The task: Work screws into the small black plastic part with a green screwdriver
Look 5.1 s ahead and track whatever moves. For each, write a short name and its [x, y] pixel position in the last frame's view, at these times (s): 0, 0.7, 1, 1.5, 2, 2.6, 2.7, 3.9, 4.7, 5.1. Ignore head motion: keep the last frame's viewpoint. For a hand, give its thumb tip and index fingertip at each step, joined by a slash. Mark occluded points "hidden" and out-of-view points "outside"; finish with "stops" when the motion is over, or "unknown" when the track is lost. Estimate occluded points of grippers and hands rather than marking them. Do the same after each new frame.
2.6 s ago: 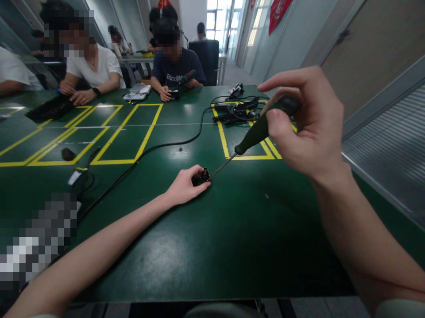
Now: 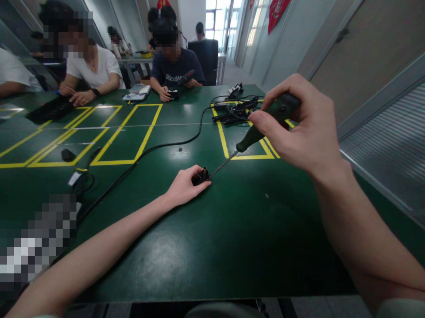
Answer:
green-handled screwdriver: [256, 133] [253, 132] [256, 133] [251, 129] [249, 126] [250, 125] [249, 125] [250, 126] [250, 125] [261, 127]
right hand: [249, 114]/[259, 114] [252, 114]/[260, 116] [256, 115]/[256, 110] [251, 112]/[254, 103] [256, 109]/[264, 87] [253, 109]/[266, 64] [258, 113]/[264, 72] [260, 109]/[258, 82] [258, 119]/[258, 77] [262, 113]/[265, 76]

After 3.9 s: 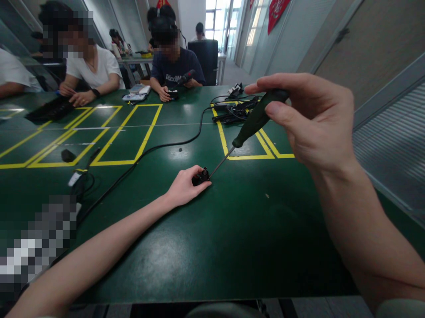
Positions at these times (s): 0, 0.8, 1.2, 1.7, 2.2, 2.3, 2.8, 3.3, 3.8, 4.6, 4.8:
green-handled screwdriver: [250, 126] [250, 126] [262, 127] [252, 144] [255, 122] [253, 122] [247, 123] [244, 126] stops
left hand: [210, 183]/[206, 178] [210, 181]/[207, 179] [209, 179]/[202, 173] [206, 182]/[207, 163] [207, 183]/[205, 175] stops
right hand: [260, 109]/[259, 82] [259, 119]/[259, 77] [263, 113]/[266, 76] [251, 130]/[244, 104] [260, 106]/[270, 75] [257, 109]/[267, 78] [244, 118]/[254, 88] [241, 128]/[245, 90] [244, 130]/[248, 93] [244, 120]/[249, 79] [244, 123]/[263, 69]

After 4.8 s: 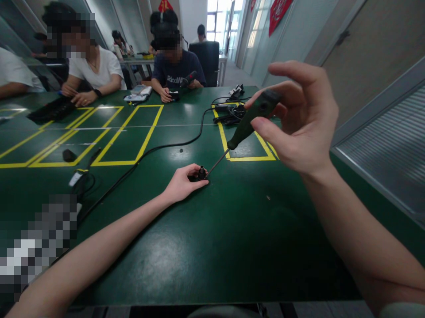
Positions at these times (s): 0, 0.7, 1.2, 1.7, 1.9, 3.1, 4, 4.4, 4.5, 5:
right hand: [245, 126]/[264, 73] [254, 119]/[255, 88] [253, 119]/[261, 83] [252, 121]/[257, 95] [256, 122]/[259, 98] [256, 120]/[259, 92] [253, 120]/[259, 89] [247, 122]/[258, 87] [248, 121]/[257, 87] [242, 127]/[264, 94]

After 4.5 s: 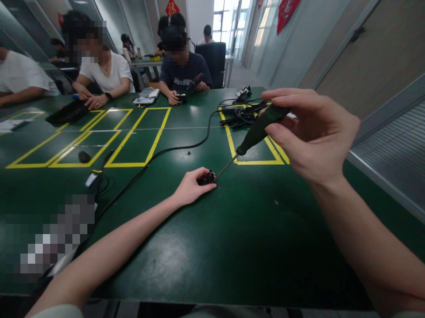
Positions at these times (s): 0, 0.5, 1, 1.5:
right hand: [263, 130]/[274, 101] [257, 136]/[281, 108] [266, 130]/[286, 102] [267, 127]/[281, 97]

